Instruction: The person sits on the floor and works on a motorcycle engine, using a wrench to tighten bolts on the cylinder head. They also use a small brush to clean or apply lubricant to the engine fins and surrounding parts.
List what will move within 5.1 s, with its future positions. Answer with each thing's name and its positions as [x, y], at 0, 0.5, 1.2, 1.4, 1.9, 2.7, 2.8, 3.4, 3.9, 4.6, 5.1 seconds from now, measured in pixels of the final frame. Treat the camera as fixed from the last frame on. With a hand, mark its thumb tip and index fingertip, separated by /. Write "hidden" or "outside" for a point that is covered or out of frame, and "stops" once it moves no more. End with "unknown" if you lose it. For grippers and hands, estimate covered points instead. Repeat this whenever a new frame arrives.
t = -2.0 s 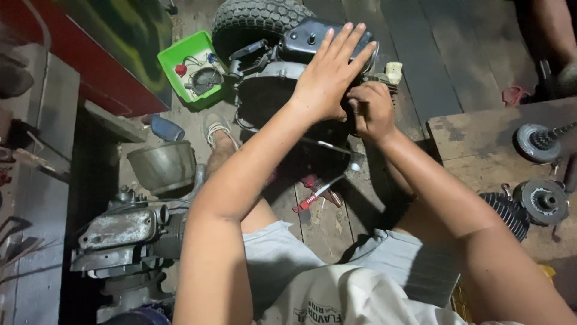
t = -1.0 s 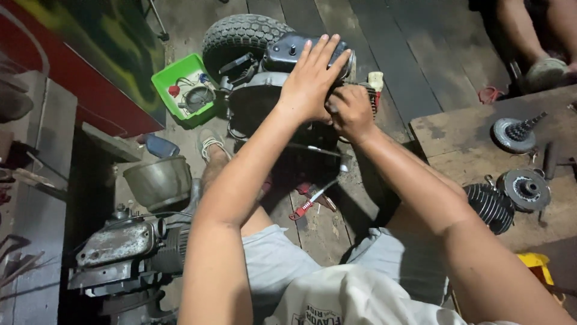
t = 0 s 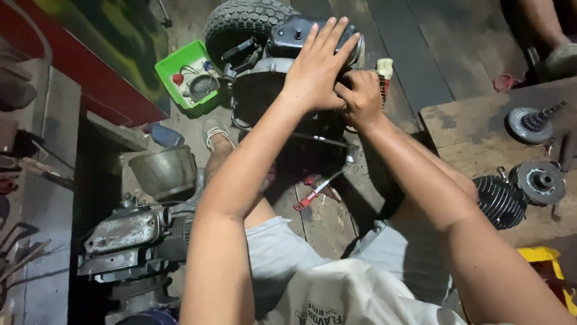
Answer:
small silver wrench: hidden hidden [337, 95] [337, 86] [342, 83] hidden hidden hidden hidden hidden hidden
scooter engine with attached wheel: [285, 79] [295, 75] [296, 72] [296, 71] [294, 67] [298, 68] [298, 69] [306, 65] [304, 64] [280, 81] [267, 75]
left hand: [335, 93]/[354, 32] [338, 81]/[337, 81] [336, 112]/[333, 117] [333, 96]/[331, 101] [341, 100]/[338, 101] [330, 89]/[330, 90] [334, 90]/[334, 91] [334, 99]/[327, 94] [336, 81]/[331, 82] [335, 74]/[330, 78] [351, 74]/[334, 51]
right hand: [332, 94]/[334, 83] [340, 82]/[341, 71] [370, 31]/[365, 30] [372, 33]/[366, 33] [371, 27]/[367, 27] [374, 24]/[369, 29] [373, 25]/[368, 29] [385, 26]/[374, 21] [378, 21]/[367, 22] [355, 58]/[361, 42] [326, 86]/[334, 86]

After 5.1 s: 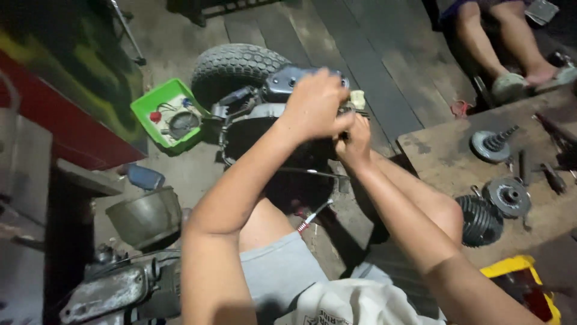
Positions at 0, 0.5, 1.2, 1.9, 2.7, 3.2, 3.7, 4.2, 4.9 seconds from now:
scooter engine with attached wheel: [279, 122] [291, 120] stops
left hand: [354, 118]/[338, 100] [347, 92]/[336, 65] [346, 94]/[337, 67] stops
right hand: [330, 127]/[337, 127] [350, 123]/[350, 115] [339, 130]/[338, 118] [339, 128]/[339, 121] [339, 130]/[339, 126] [335, 133]/[335, 127] stops

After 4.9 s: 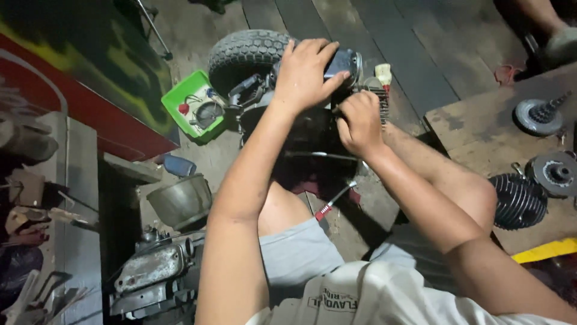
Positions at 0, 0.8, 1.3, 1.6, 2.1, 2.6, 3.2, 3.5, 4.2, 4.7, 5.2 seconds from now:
right hand: [340, 118]/[337, 110] [336, 112]/[337, 105] [334, 121]/[333, 115] [335, 118]/[335, 113] [338, 114]/[337, 107] [338, 110]/[338, 104] [338, 110]/[338, 104] [338, 111]/[338, 105] [336, 115]/[335, 108] [337, 109]/[337, 104] [337, 105]/[338, 101]

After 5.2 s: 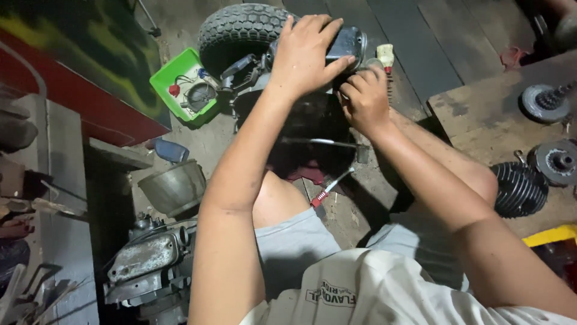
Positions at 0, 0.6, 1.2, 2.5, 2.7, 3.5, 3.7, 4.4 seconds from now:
right hand: [340, 90]/[341, 86] [333, 98]/[334, 92] [333, 101]/[332, 93] [329, 97]/[333, 93] [331, 97]/[334, 92] [331, 101]/[331, 96] stops

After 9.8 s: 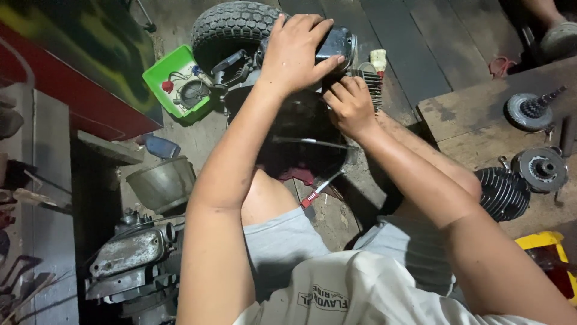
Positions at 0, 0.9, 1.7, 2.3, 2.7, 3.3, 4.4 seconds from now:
left hand: [340, 56]/[328, 19] [340, 58]/[329, 19] [341, 57]/[327, 20] [340, 57]/[327, 18] [340, 59]/[326, 20] [338, 79]/[346, 48] [343, 81]/[349, 55]

